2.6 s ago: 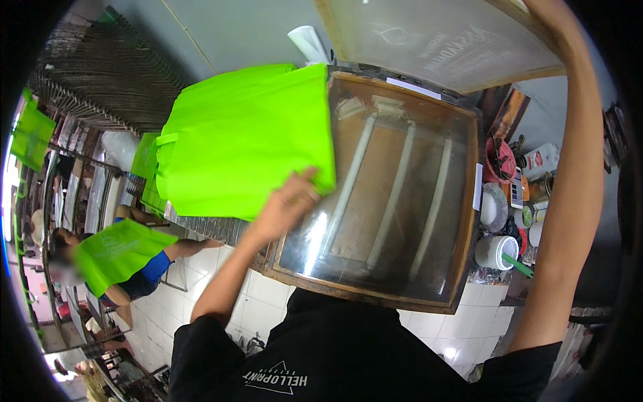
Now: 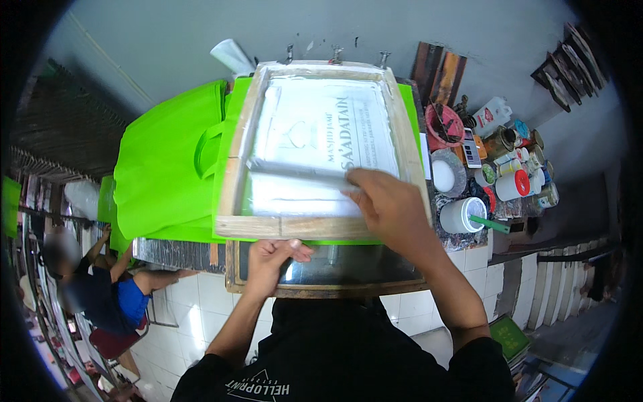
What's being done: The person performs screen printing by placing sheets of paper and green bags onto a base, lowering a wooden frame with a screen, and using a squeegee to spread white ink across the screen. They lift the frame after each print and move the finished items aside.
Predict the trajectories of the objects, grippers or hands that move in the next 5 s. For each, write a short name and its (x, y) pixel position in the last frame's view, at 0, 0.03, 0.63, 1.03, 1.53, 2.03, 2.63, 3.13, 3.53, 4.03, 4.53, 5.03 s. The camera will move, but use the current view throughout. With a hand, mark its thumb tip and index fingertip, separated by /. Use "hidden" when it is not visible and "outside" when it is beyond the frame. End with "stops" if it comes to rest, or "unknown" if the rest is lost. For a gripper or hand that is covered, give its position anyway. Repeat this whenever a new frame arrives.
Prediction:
wooden screen printing frame: (321, 149) (322, 150) (326, 152) (327, 155) (322, 151) (322, 151) (322, 151) (322, 151) (306, 122) (329, 15) (352, 11) (344, 9)
metal squeegee: (316, 175) (318, 188) (322, 222) (325, 105) (327, 75) (317, 88) (315, 185) (321, 220) (306, 141) hidden hidden hidden
green tote bag: (316, 161) (316, 161) (316, 161) (316, 161) (316, 161) (316, 161) (316, 161) (316, 161) (316, 161) (313, 156) (176, 189) (119, 247)
left hand: (295, 239)/(303, 245) (299, 241)/(305, 249) (306, 249)/(308, 257) (300, 254)/(305, 259) (296, 152)/(300, 145) (299, 98)/(292, 92) (290, 188)/(283, 180) (283, 244)/(257, 200) (245, 202)/(166, 134) (211, 173)/(213, 177) (142, 188)/(133, 182) (222, 201)/(220, 196)
right hand: (348, 191)/(357, 184) (345, 200)/(353, 193) (343, 229)/(343, 220) (337, 110)/(342, 106) (334, 79)/(350, 71) (325, 105)/(351, 97) (325, 193)/(354, 188) (339, 231)/(349, 222) (364, 148)/(380, 135) outside outside outside

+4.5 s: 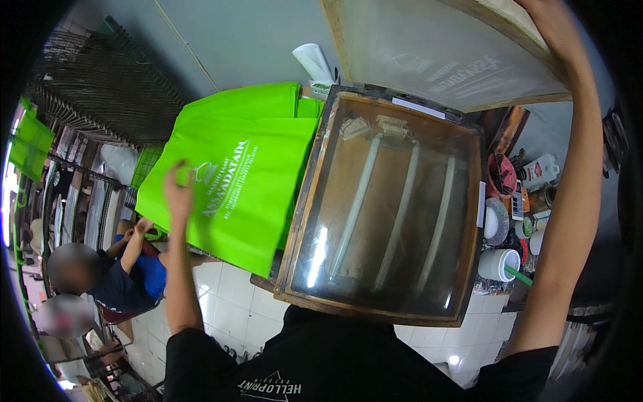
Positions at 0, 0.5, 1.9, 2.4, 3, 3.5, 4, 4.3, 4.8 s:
wooden screen printing frame: (447, 50) (443, 48) (398, 38) (396, 38) (393, 39) (391, 179) stops
metal squeegee: hidden hidden hidden hidden hidden (394, 227) (379, 242) (386, 200) (396, 103)
green tote bag: (231, 186) (157, 231) hidden hidden hidden hidden hidden hidden hidden
green tote bag: (246, 103) (232, 156) (368, 194) (366, 191) (369, 188) (378, 187) stops
left hand: (191, 176)/(183, 167) (276, 207)/(275, 201) (465, 183)/(452, 135) (463, 177)/(444, 127) (474, 159)/(451, 114) (358, 268)/(360, 276) (361, 270)/(357, 282) (355, 275)/(354, 283) (356, 278)/(366, 279)

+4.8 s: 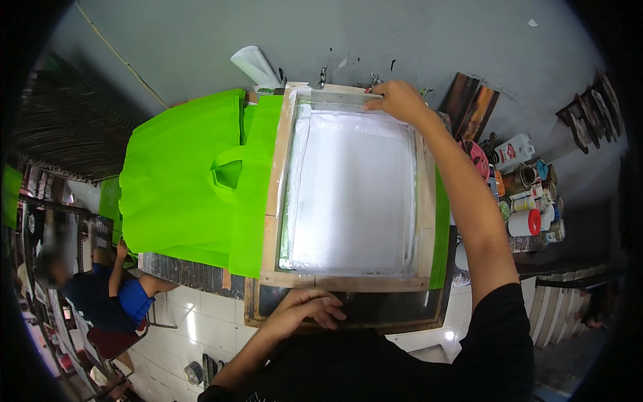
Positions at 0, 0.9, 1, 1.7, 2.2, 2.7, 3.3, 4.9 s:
wooden screen printing frame: (351, 187) (351, 187) (351, 187) (353, 187) (343, 159) (387, 43) (402, 38) hidden
metal squeegee: (354, 102) (349, 169) (349, 190) (348, 262) (383, 145) hidden hidden hidden
green tote bag: (340, 191) (340, 191) (340, 191) (340, 191) (340, 191) (275, 197) (164, 213) hidden
green tote bag: (179, 181) (179, 181) (179, 181) (179, 181) (179, 181) (179, 181) (179, 181) (337, 197)
left hand: (326, 301)/(338, 298) (326, 173)/(317, 162) (325, 193)/(317, 181) (309, 288)/(282, 244) (204, 248)/(164, 171) (169, 196)/(167, 205) (247, 240)/(241, 222) (435, 176)/(412, 121)
right hand: (364, 109)/(376, 99) (353, 180)/(383, 173) (352, 200)/(383, 192) (364, 277)/(370, 269) (451, 183)/(469, 168) outside outside unknown

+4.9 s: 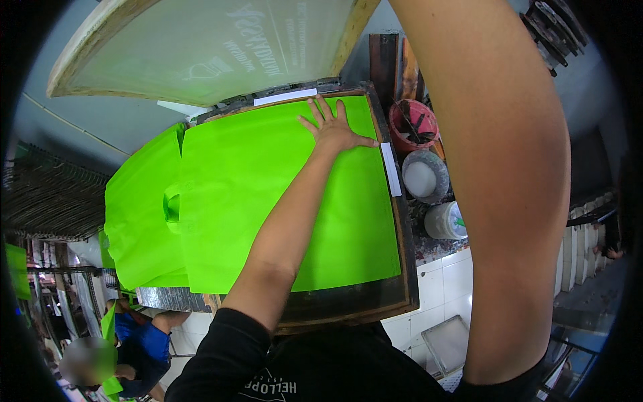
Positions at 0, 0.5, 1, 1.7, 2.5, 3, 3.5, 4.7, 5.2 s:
wooden screen printing frame: hidden hidden (210, 52) (281, 184) (293, 184) (281, 187) (281, 187) (261, 197) (177, 89)
metal squeegee: hidden hidden hidden (276, 243) (273, 137) (269, 102) (267, 135) (272, 269) (158, 30)

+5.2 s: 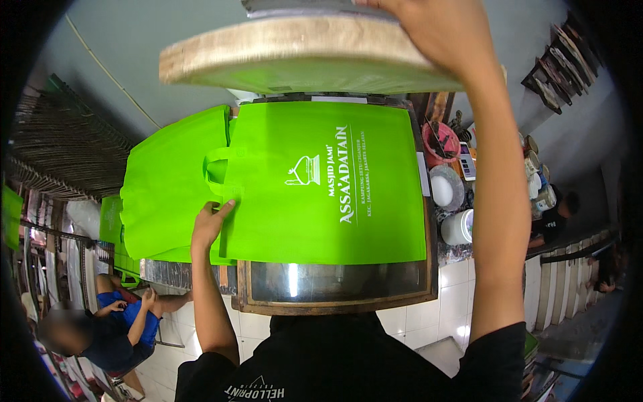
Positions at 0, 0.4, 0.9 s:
wooden screen printing frame: (327, 55) (326, 37) (329, 36)
green tote bag: (323, 184) (241, 199) (177, 217)
left hand: (229, 206)/(220, 207) (143, 210)/(142, 211) (241, 247)/(237, 230)
right hand: (372, 5)/outside outside outside

